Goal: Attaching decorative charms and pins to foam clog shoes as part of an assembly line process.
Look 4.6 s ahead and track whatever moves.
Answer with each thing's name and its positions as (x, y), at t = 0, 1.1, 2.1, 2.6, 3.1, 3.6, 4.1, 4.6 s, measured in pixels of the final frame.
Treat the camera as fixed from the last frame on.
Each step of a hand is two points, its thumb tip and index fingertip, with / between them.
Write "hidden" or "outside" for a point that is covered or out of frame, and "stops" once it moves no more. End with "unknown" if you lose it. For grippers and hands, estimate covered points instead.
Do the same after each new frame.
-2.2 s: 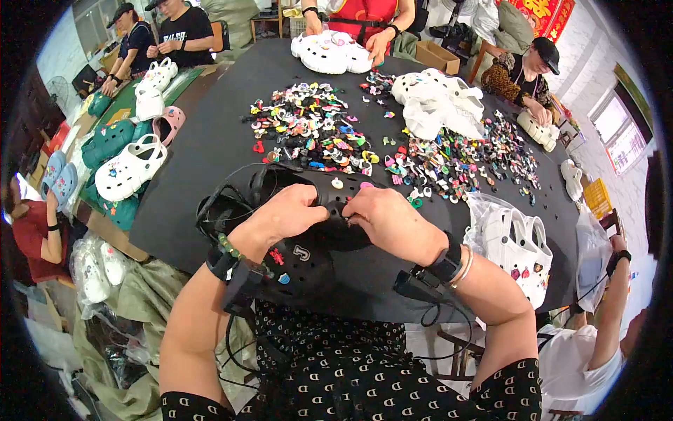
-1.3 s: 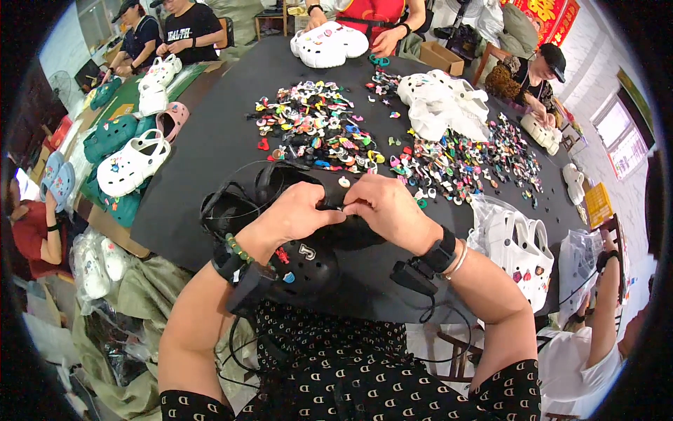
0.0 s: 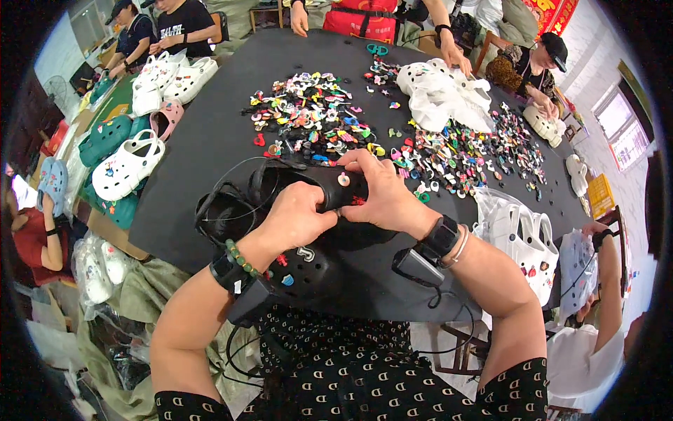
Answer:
pair of black clogs with charms: (310, 229) (304, 222) (298, 227) (287, 221) (169, 137) (96, 123) (123, 120) (123, 120)
left hand: (331, 216)/(327, 209) (332, 207)/(319, 206) (221, 235)/(258, 188) (236, 204)/(237, 198) (139, 149)/(134, 142) (125, 136)/(123, 129) (274, 226)/(274, 208) (298, 253)/(296, 235)
right hand: (348, 212)/(346, 162) (344, 207)/(343, 170) (389, 288)/(390, 266) (391, 285)/(391, 269) (390, 281)/(392, 265) (390, 282)/(393, 267) (382, 283)/(384, 268) (518, 259)/(535, 236)

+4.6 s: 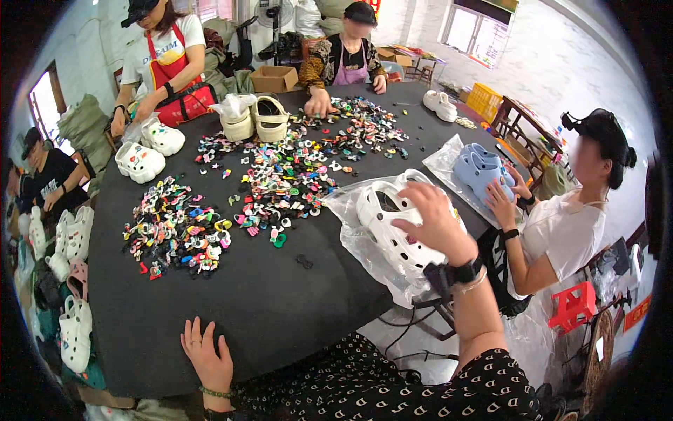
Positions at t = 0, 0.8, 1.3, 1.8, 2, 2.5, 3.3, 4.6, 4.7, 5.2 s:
white clog with red charms: (391, 232) (402, 227) (359, 227) (277, 287) (248, 317) (228, 332) (222, 332) (230, 334) (230, 335) (238, 340)
white clog with colorful charms: (426, 210) (425, 211) (400, 197) (253, 235) (212, 271) (206, 294) (199, 291) (211, 284) (212, 285) (230, 288)
empty clear plastic bag: (370, 240) (370, 240) (335, 273) (116, 323) (106, 344) hidden hidden hidden hidden hidden
left hand: (219, 340)/(209, 328) (374, 307)/(379, 301) (318, 338)/(343, 321) (115, 364)/(104, 350) (85, 359)/(80, 351) unknown
right hand: (395, 230)/(397, 199) (415, 226)/(420, 208) (404, 229)/(410, 208) (332, 280)/(304, 238) (286, 299)/(260, 280) (258, 317)/(235, 304) (251, 320)/(231, 306) (259, 318)/(229, 304) (259, 317)/(229, 304) (214, 370)/(108, 254)

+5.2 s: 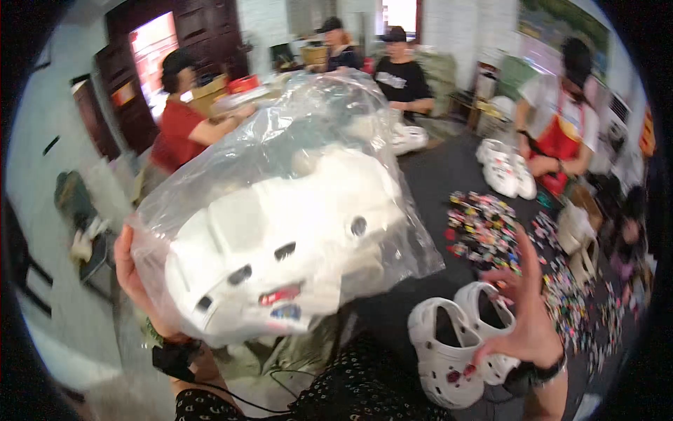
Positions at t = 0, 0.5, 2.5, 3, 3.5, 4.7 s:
bagged pair of white clogs: (284, 232) (573, 344) hidden hidden hidden hidden
bagged black clogs with green charms: hidden hidden (178, 286) (182, 279) (181, 241) (621, 338)
left hand: (132, 245)/(133, 218) (514, 196)/(523, 190) (192, 301)/(177, 280) (189, 297)/(189, 299) (142, 247)/(143, 243) (426, 265)/(431, 252)
right hand: (474, 369)/(524, 238) (536, 374)/(555, 341) unknown

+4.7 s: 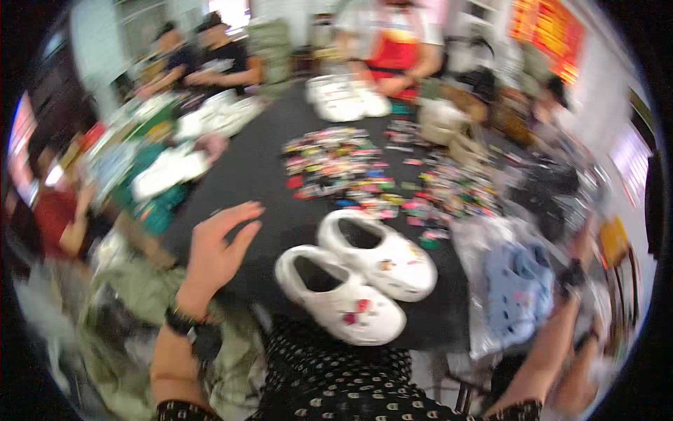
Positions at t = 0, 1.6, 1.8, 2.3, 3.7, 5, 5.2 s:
bagged black clogs with blue and red charms: hidden (127, 309) (113, 307) (62, 271) (556, 241) hidden hidden
empty translucent plastic bag: hidden hidden hidden hidden (212, 195) (110, 225) (112, 238)
left hand: (253, 229)/(254, 214) (150, 316)/(146, 329) (117, 313)/(124, 326) (39, 275)/(41, 275) (207, 204)/(196, 165) (144, 184)/(133, 180) (138, 197)/(129, 194)

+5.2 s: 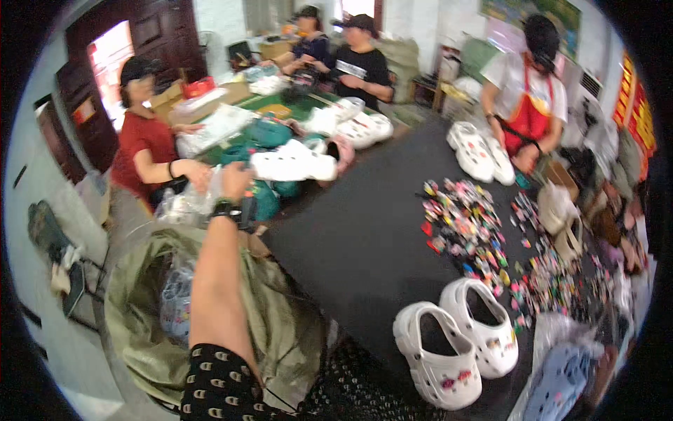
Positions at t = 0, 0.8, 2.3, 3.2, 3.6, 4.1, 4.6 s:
white clog with red charms: (436, 355) (442, 362) (386, 324) stops
white clog with colorful charms: (482, 326) (482, 326) (413, 274) (413, 265) (412, 279) stops
small green charm: hidden hidden hidden hidden hidden (485, 285) (445, 280)
left hand: (241, 171)/(230, 164) (434, 333)/(446, 317) (400, 279)/(384, 282) (416, 259)/(406, 259) (417, 281)/(401, 282) (418, 279)/(407, 281) (425, 283)/(418, 284)
right hand: (602, 349)/(603, 341) (482, 403)/(506, 381) (463, 366)/(470, 352) (473, 287)/(477, 283) (456, 295)/(462, 283) (486, 282)/(488, 278) (442, 283)/(440, 273)

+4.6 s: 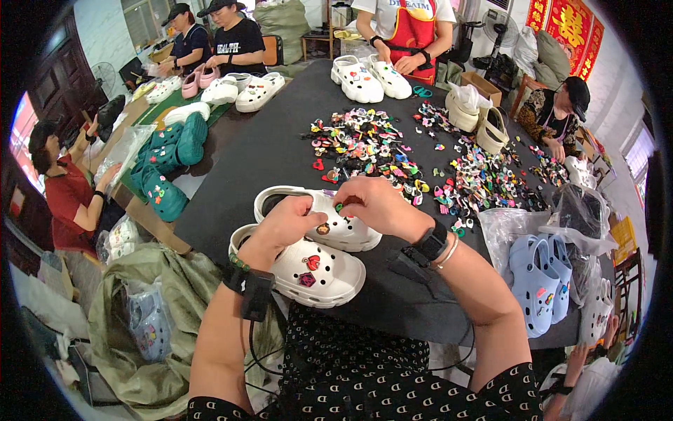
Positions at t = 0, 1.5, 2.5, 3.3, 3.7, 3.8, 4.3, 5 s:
white clog with red charms: (303, 270) (303, 270) (313, 266) (319, 273) stops
small blue and pink charm: hidden hidden hidden (318, 245) (318, 252) (319, 254) (325, 259) (315, 254)
left hand: (328, 218)/(324, 221) (309, 201)/(300, 193) (318, 255)/(319, 249) (329, 267)/(334, 261) (333, 276)/(337, 265) (333, 278)/(338, 265) (336, 281)/(340, 265) (331, 278)/(334, 264)
right hand: (345, 212)/(339, 203) (384, 217)/(384, 201) (380, 215)/(380, 205) (357, 256)/(351, 247) (351, 256)/(349, 236) (350, 259)/(346, 236) (348, 266)/(348, 244) (352, 261)/(352, 254)

